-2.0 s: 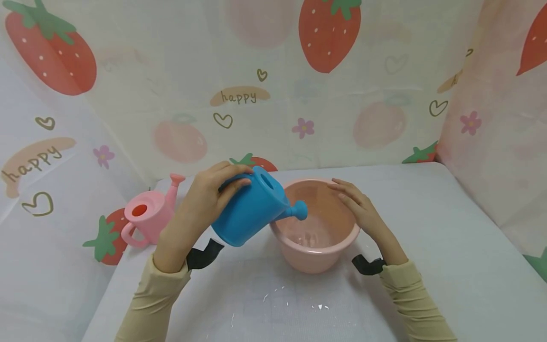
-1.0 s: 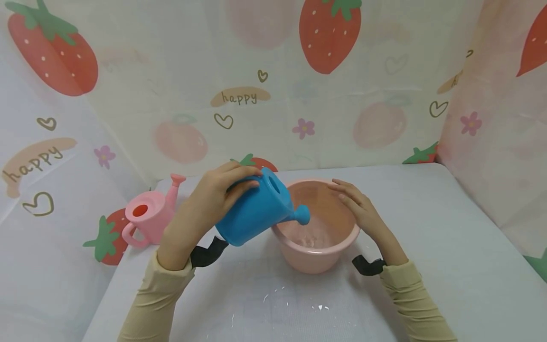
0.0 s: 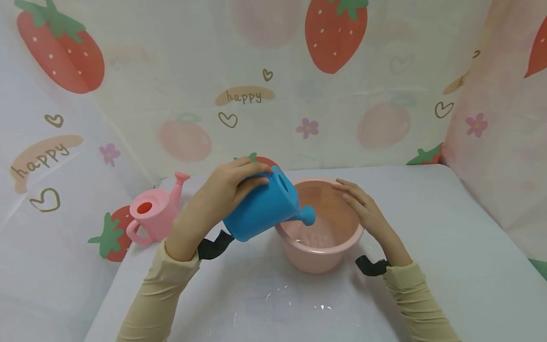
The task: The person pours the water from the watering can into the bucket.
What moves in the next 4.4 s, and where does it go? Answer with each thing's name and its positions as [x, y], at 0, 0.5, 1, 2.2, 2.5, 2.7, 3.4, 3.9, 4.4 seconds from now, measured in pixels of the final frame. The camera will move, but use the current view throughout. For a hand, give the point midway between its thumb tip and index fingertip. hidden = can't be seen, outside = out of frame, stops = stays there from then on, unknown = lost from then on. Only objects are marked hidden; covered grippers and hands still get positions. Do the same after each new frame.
blue watering can: [261, 205] [263, 204] [264, 202] [262, 197] stops
left hand: [266, 179] [269, 177] [271, 176] [273, 171] [274, 171] [274, 172] [276, 178] stops

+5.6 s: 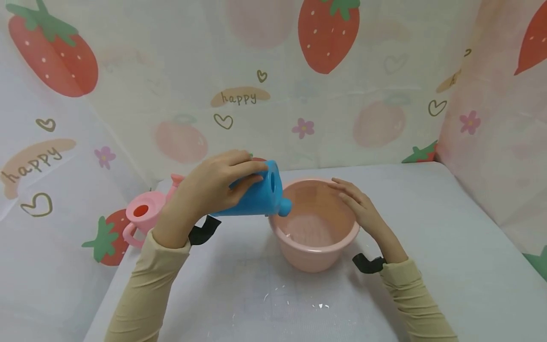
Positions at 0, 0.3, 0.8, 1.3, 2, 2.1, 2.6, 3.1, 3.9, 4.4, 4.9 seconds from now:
blue watering can: [247, 192] [242, 194] [239, 195] [235, 196] [223, 202] [222, 204] [220, 208] [217, 214] [213, 224] [207, 224] [204, 222]
left hand: [259, 177] [249, 178] [245, 178] [240, 180] [219, 185] [217, 187] [208, 192] [200, 197] [189, 209] [181, 212] [176, 214]

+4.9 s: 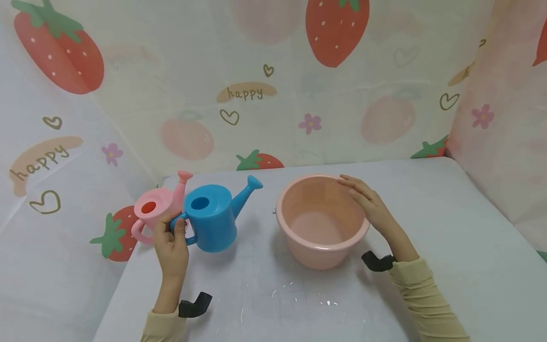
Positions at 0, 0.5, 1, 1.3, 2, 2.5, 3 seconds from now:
blue watering can: [211, 219] [205, 220] [202, 223] [200, 222] [202, 222] [202, 223] hidden
left hand: [183, 212] [179, 217] [176, 220] [176, 221] [180, 229] [180, 228] unknown

